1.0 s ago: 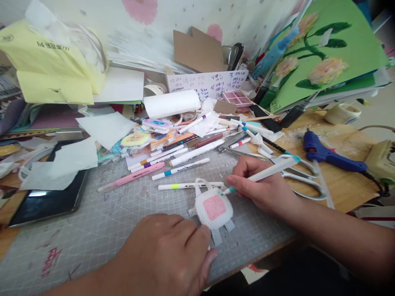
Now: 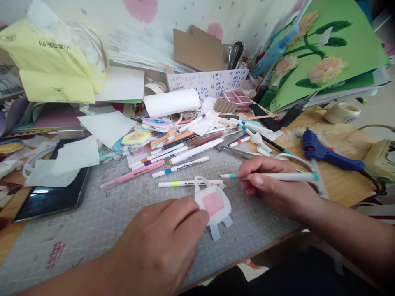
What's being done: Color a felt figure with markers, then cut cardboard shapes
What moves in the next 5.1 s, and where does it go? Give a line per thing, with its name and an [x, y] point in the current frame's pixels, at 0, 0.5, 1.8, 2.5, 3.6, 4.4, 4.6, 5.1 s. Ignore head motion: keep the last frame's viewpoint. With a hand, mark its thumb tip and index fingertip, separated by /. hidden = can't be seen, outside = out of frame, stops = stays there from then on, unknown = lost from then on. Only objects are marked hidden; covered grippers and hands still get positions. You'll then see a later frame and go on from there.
white marker with teal bands: [270, 177] [268, 188] [267, 182] [261, 179] [271, 185] [271, 190] stops
left hand: [189, 226]/[212, 220] [186, 248]/[219, 219] [182, 251]/[217, 219] [185, 251]/[218, 221] [182, 250]/[218, 220] [180, 251]/[220, 221] [178, 252]/[219, 220] [173, 252]/[218, 220]
right hand: [246, 174]/[243, 179] [244, 187]/[252, 190] [244, 182]/[253, 186] [240, 179]/[248, 183] [249, 187]/[257, 194] stops

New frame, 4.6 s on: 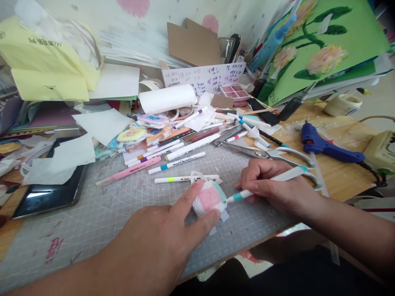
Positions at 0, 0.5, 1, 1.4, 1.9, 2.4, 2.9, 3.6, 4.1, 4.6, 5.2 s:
white felt figure with a pink square: [209, 199] [209, 199] [208, 208] [206, 203] [196, 210] [198, 211] stops
white marker with teal bands: [267, 184] [268, 184] [293, 185] [289, 196] [271, 193] [255, 193] [258, 198] [254, 197] [257, 207] [262, 204] [257, 191]
left hand: [175, 247]/[216, 215] [170, 246]/[214, 215] [171, 219]/[200, 198] [197, 229]/[210, 179] [195, 243]/[183, 197] [190, 232]/[192, 197] [192, 231]/[188, 201] stops
right hand: [242, 185]/[253, 191] [244, 183]/[253, 189] [262, 178]/[268, 185] [279, 184]/[267, 191] [260, 190]/[259, 186] [245, 196]/[245, 195] [245, 200]/[246, 201] [241, 194]/[243, 199] [243, 202]/[246, 208] [247, 196]/[250, 203] [245, 192]/[248, 197]

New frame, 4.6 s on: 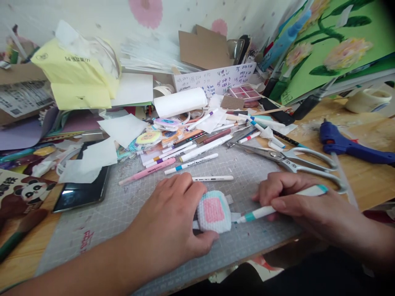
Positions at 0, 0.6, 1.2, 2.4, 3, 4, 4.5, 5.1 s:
white marker with teal bands: [281, 206] [274, 192] [281, 199] [279, 202] [271, 191] [281, 202] [280, 198] [283, 204]
right hand: [264, 196]/[267, 204] [262, 192]/[265, 198] [263, 193]/[267, 200] [264, 199]/[270, 206] [259, 191]/[262, 197] [264, 197]/[269, 205] [266, 198]/[271, 206] [265, 203]/[272, 210]

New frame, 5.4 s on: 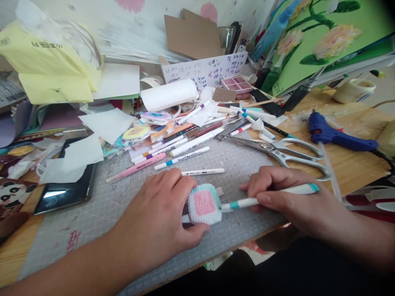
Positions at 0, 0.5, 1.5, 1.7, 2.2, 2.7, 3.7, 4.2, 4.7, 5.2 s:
white felt figure with a pink square: [204, 203] [205, 208] [204, 209] [204, 209] [202, 206] [202, 207] [203, 208] [203, 207] [207, 212] [206, 210]
white marker with teal bands: [269, 198] [262, 189] [278, 200] [280, 190] [272, 190] [272, 205] [266, 198] [264, 190] [267, 182] [266, 189]
left hand: [199, 221]/[194, 195] [208, 239]/[186, 206] [215, 249]/[186, 204] [202, 244]/[204, 186] [205, 236]/[193, 196] [203, 227]/[197, 196] [201, 225]/[196, 198] stops
right hand: [252, 197]/[257, 204] [248, 188]/[250, 191] [261, 197]/[268, 204] [267, 187]/[271, 190] [258, 188]/[261, 190] [249, 200]/[253, 202] [246, 192]/[252, 198] [246, 184]/[250, 190] [248, 180]/[255, 187] [249, 183]/[256, 192]

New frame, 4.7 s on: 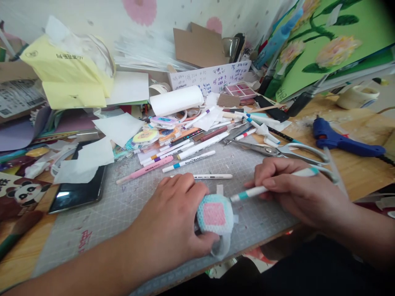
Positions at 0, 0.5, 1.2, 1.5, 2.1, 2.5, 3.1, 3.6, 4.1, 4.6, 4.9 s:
white felt figure with a pink square: [214, 214] [213, 212] [210, 207] stops
white marker with teal bands: [275, 185] [274, 192] [271, 188] [275, 190] [273, 192] [272, 191] [272, 194] [276, 208] [276, 203] [275, 202] [278, 208]
left hand: [209, 230]/[206, 202] [209, 229]/[203, 202] [208, 223]/[199, 201] stops
right hand: [256, 183]/[263, 190] [257, 186]/[264, 195] [255, 183]/[261, 192] [255, 182]/[263, 192] [255, 185]/[261, 193] [256, 186]/[263, 194] [255, 192]/[262, 201] [255, 200]/[262, 208] stops

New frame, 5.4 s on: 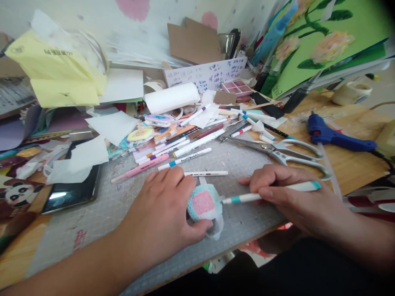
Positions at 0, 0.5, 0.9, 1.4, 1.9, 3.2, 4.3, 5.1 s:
white marker with teal bands: [271, 194] [270, 197] [268, 195] [264, 192] [276, 186] [258, 183] [255, 179] [253, 180]
left hand: [202, 217]/[191, 199] [202, 218]/[191, 200] [204, 221]/[194, 199] [207, 222]/[193, 199] [216, 238]/[188, 203] [204, 221]/[193, 190] [203, 220]/[196, 191] [203, 220]/[197, 191]
right hand: [253, 192]/[261, 202] [253, 195]/[260, 206] [253, 195]/[262, 206] [248, 188]/[253, 198] [264, 183]/[270, 188] [242, 181]/[245, 183] [241, 177]/[247, 185] [239, 178]/[246, 186]

